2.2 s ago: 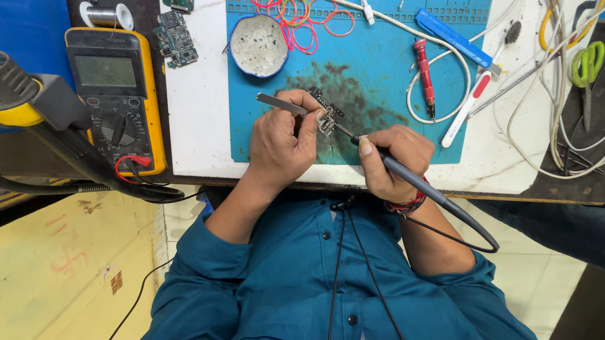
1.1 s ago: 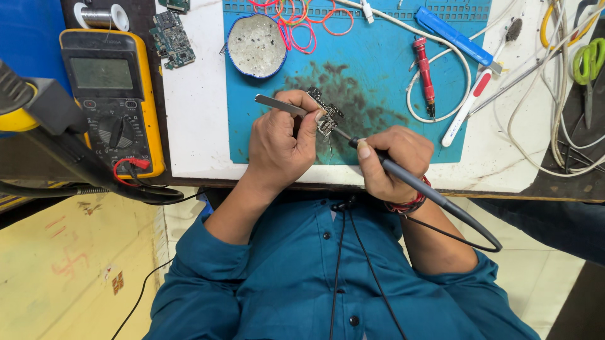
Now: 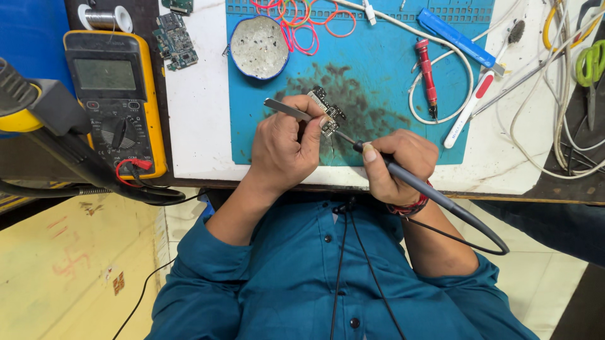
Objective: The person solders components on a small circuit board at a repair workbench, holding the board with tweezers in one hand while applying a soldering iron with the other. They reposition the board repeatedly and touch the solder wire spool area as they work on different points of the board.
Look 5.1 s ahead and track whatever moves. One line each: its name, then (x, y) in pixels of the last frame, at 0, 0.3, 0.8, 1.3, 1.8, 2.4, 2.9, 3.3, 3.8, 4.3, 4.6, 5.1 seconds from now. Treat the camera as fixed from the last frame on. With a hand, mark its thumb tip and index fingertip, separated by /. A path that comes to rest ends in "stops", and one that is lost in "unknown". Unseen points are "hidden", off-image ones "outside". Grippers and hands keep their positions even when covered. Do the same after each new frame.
metal tweezers: (295, 112) (294, 112) (293, 111) (293, 110) (292, 110) (292, 109) (257, 108) (260, 111) (295, 114) stops
grey soldering iron: (402, 173) (401, 172) (381, 185) (382, 186) (382, 187) (382, 187) (371, 162) (358, 149) (396, 177) stops
left hand: (323, 117)/(313, 113) (325, 117)/(313, 114) (324, 116)/(314, 113) (324, 115)/(313, 112) (324, 114)/(313, 111) (324, 115)/(313, 109) (291, 104)/(280, 97) (295, 107)/(284, 100) (327, 114)/(319, 111) stops
right hand: (367, 144)/(374, 149) (365, 142)/(371, 148) (355, 159)/(368, 150) (353, 161)/(365, 157) (353, 161)/(362, 156) (354, 161)/(362, 158) (334, 144)/(356, 113) (343, 128)/(335, 101) (367, 144)/(376, 139) stops

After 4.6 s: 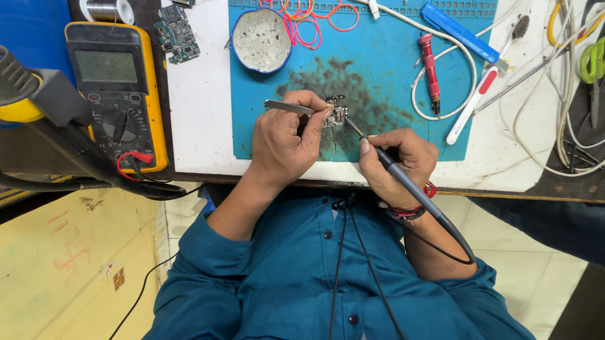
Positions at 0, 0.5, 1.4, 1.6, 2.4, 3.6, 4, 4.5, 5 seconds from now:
right hand: (367, 140)/(374, 139) (366, 140)/(375, 137) (366, 138)/(374, 135) (365, 137)/(374, 135) (364, 132)/(372, 118) (360, 140)/(365, 135) stops

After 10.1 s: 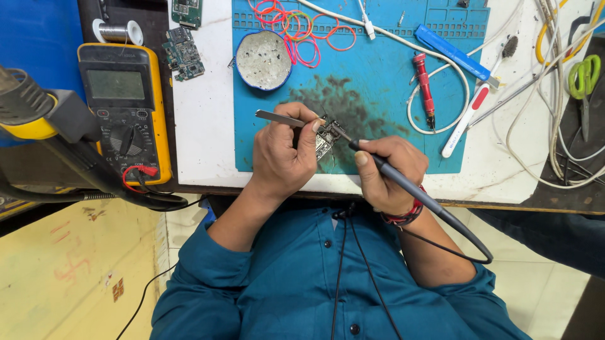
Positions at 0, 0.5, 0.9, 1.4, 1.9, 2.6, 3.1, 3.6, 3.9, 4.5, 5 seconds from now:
grey soldering iron: (392, 173) (388, 176) (388, 176) (385, 177) (384, 175) (384, 178) stops
right hand: (358, 150)/(366, 146) (353, 151)/(360, 149) (354, 151)/(360, 150) (351, 152)/(356, 149) (350, 149)/(356, 146) (352, 152)/(358, 148) (347, 151)/(354, 145) stops

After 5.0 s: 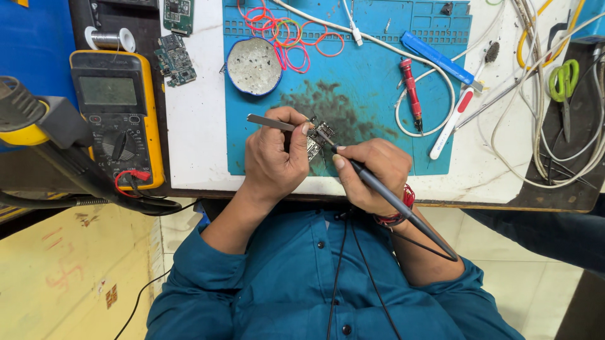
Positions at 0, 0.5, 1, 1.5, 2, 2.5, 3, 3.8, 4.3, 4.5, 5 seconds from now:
metal tweezers: (279, 125) (278, 125) (278, 124) (278, 124) (263, 130) (254, 125) (267, 124) (275, 121) stops
grey soldering iron: (371, 179) (370, 179) (371, 179) (372, 178) (363, 183) (344, 167) (359, 168) (378, 179) (373, 178) stops
small black circuit board: (316, 139) (315, 140) (316, 139) (316, 140) (314, 140) (317, 139) (330, 127) (335, 128) stops
left hand: (305, 123)/(300, 119) (305, 124)/(299, 118) (306, 123)/(299, 119) (306, 123)/(300, 118) (290, 121)/(282, 116) (284, 120)/(273, 110) (297, 117)/(292, 108) (306, 117)/(299, 113) stops
right hand: (337, 157)/(343, 151) (339, 156)/(344, 151) (340, 155)/(344, 148) (341, 153)/(346, 149) (334, 152)/(336, 140) (312, 160)/(336, 120) (337, 148)/(362, 116) (344, 155)/(351, 150) (341, 154)/(346, 149) stops

